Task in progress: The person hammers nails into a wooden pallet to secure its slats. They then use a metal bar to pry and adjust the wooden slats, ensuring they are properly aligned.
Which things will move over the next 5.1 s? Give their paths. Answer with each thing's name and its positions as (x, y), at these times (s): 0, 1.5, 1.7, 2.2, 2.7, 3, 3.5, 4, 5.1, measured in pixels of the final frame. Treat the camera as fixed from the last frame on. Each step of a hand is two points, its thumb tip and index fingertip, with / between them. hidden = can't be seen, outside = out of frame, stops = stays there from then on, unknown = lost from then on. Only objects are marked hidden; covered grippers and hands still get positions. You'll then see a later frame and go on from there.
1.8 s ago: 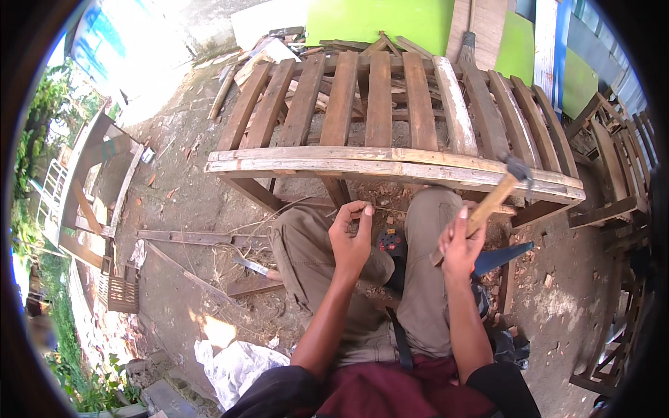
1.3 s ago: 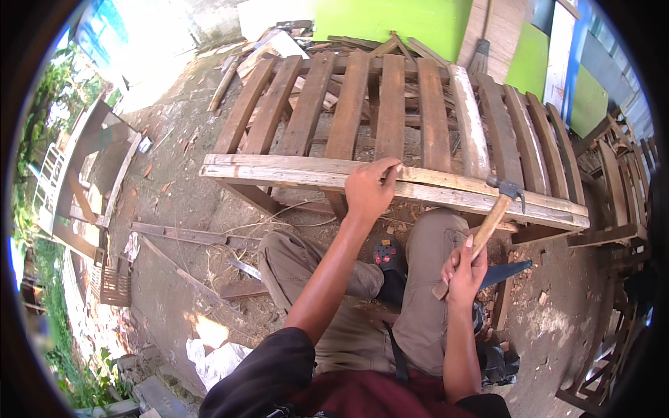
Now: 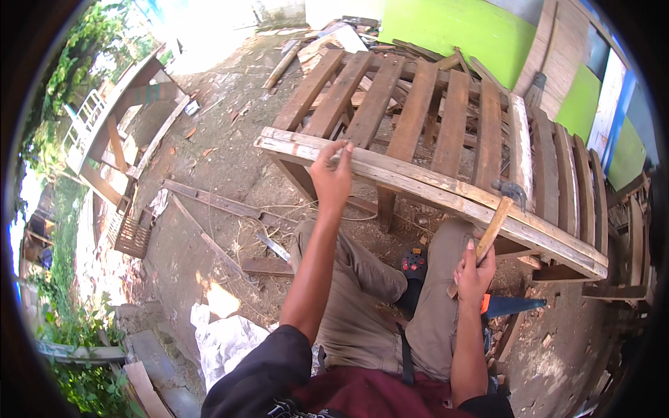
claw hammer with wooden handle: (494, 227) (313, 139) (314, 141) (314, 134) (314, 130) (315, 132) (320, 134) (308, 109) (352, 107)
left hand: (349, 147)/(345, 145) (305, 139)/(304, 135) (304, 140)/(303, 135) (307, 138)/(304, 135) (308, 138)/(305, 134) (308, 138)/(305, 135) (307, 138)/(307, 133) (277, 129)/(265, 122) (278, 129)/(268, 123)
right hand: (470, 243)/(474, 234) (323, 162)/(335, 160) (324, 161)/(336, 160) (326, 154)/(339, 154) (325, 151)/(339, 150) (327, 153)/(341, 153) (331, 150)/(347, 151) (321, 136)/(337, 139) (325, 143)/(339, 148)

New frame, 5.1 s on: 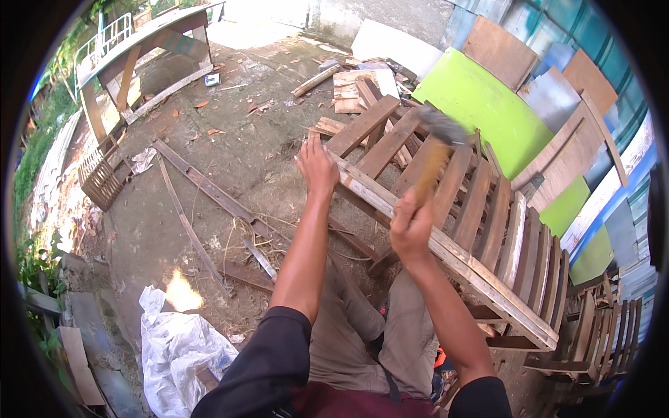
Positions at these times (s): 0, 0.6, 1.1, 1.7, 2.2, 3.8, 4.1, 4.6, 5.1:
claw hammer with wooden handle: (430, 171) (384, 180) (385, 194) (481, 309) (487, 288) (424, 402) stops
left hand: (326, 148)/(316, 137) (327, 147)/(319, 133) (314, 145)/(307, 131) (463, 251)/(457, 246) (453, 230)/(444, 228) (462, 379)/(460, 374) stops
right hand: (398, 192)/(398, 198) (381, 196)/(387, 211) (387, 219)/(392, 239) (470, 317)/(463, 323) (481, 302)/(477, 309) (418, 402)/(415, 407) (409, 400)/(412, 403) (406, 390)/(410, 388) (406, 388)/(408, 386)

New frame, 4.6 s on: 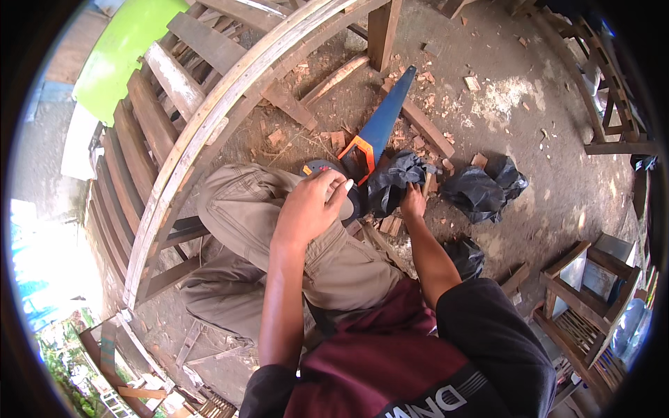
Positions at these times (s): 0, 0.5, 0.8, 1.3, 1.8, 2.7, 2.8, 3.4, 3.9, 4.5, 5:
claw hammer with wooden handle: (426, 184) (426, 184) (426, 184) (429, 187) (367, 108) (213, 207) (209, 211) (209, 214) (145, 213) (142, 205) (121, 211)
left hand: (346, 186)/(341, 180) (346, 187)/(341, 181) (349, 186)/(344, 179) (349, 186)/(347, 177) (319, 174)/(316, 163) (138, 202)/(135, 198) (148, 197)/(146, 194) (156, 197)/(154, 193) (159, 196)/(155, 195) (160, 196)/(157, 195) (149, 203)/(147, 200)
right hand: (407, 191)/(407, 184) (404, 190)/(404, 185) (410, 189)/(410, 187) (414, 196)/(418, 193) (333, 161)/(330, 150) (240, 236)/(231, 229) (236, 240)/(227, 233) (235, 239)/(227, 235) (173, 219)/(147, 191) (168, 216)/(150, 192) (151, 220)/(125, 194)

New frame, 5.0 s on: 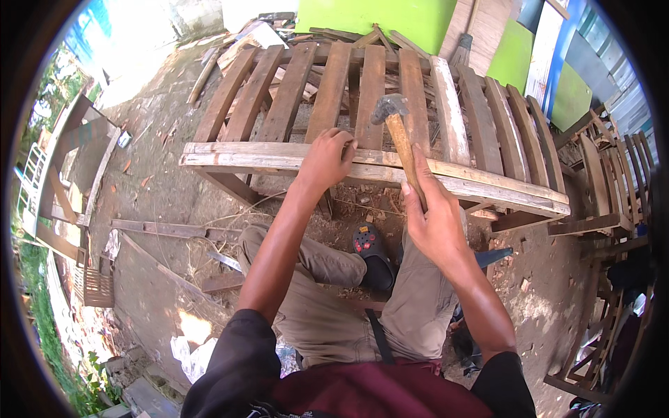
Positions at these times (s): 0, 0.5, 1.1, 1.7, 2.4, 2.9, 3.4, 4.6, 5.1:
claw hammer with wooden handle: (403, 149) (436, 137) (428, 137) (402, 160) (427, 177) (488, 226) (449, 212) (495, 290) hidden
left hand: (353, 145)/(352, 140) (352, 143)/(345, 148) (349, 144)/(343, 148) (345, 138)/(342, 142) (352, 141)/(341, 143) (355, 144)/(345, 146) (401, 149)/(388, 153) (403, 160)/(392, 147) (385, 219)/(387, 209)
right hand: (409, 188)/(417, 147) (425, 177)/(443, 140) (425, 181)/(435, 148) (416, 185)/(420, 150) (425, 201)/(430, 203) (472, 242)/(469, 246) (427, 233)/(431, 229) (480, 295)/(482, 296) (461, 301)/(474, 301)

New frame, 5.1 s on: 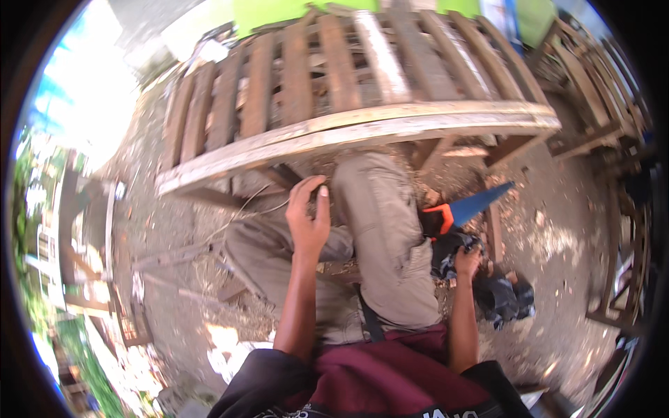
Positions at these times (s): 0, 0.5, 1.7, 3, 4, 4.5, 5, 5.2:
long thin tapered wooden strip: (183, 292) (183, 292) (187, 305) (174, 320) (175, 280) (180, 281) (195, 324) (212, 313)
left hand: (323, 190)/(321, 179) (240, 284)/(238, 277) (246, 312)/(249, 313) (208, 325)/(209, 316) (205, 349)/(210, 337) outside/(158, 413) (188, 319)/(199, 322) (208, 308)/(222, 297)
right hand: (465, 246)/(479, 242) (292, 230)/(291, 227) (275, 291)/(276, 289) (230, 276)/(228, 268) (193, 244)/(209, 249) (208, 247)/(220, 254) (270, 319)/(265, 297) (290, 327)/(284, 304)

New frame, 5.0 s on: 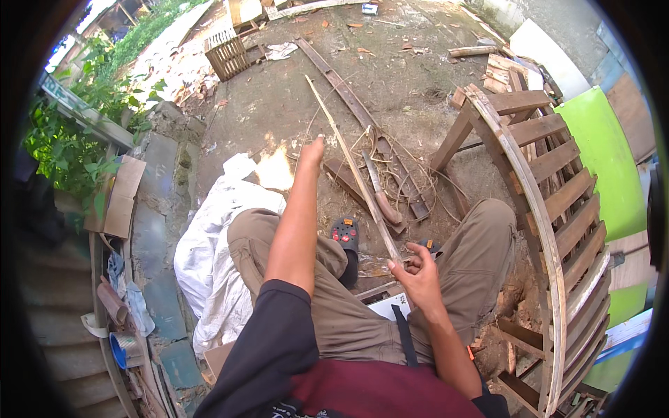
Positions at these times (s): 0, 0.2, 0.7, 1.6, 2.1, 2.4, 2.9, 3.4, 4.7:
long thin tapered wooden strip: (350, 162) (344, 169) (300, 135) (301, 113) (272, 132) (267, 135) (274, 139) (278, 139) (280, 140)
machete with wooden handle: (376, 186) (376, 186) (377, 183) (379, 186) (396, 196) (398, 199) (401, 204) (404, 209) (372, 154)
left hand: (321, 134)/(314, 145) (338, 157)/(350, 169) (301, 139)/(319, 150) (300, 132)/(319, 144) (274, 151)/(297, 156) (274, 158)/(293, 164) (280, 155)/(298, 162) (282, 157)/(303, 164) (286, 155)/(307, 158)
right hand: (392, 264)/(407, 248) (379, 280)/(393, 263) (381, 190)/(394, 188) (377, 207)/(388, 205) (397, 199)/(399, 194) (402, 206)/(406, 199) (379, 162)/(376, 155) (418, 203)/(418, 193) (360, 192)/(382, 184)

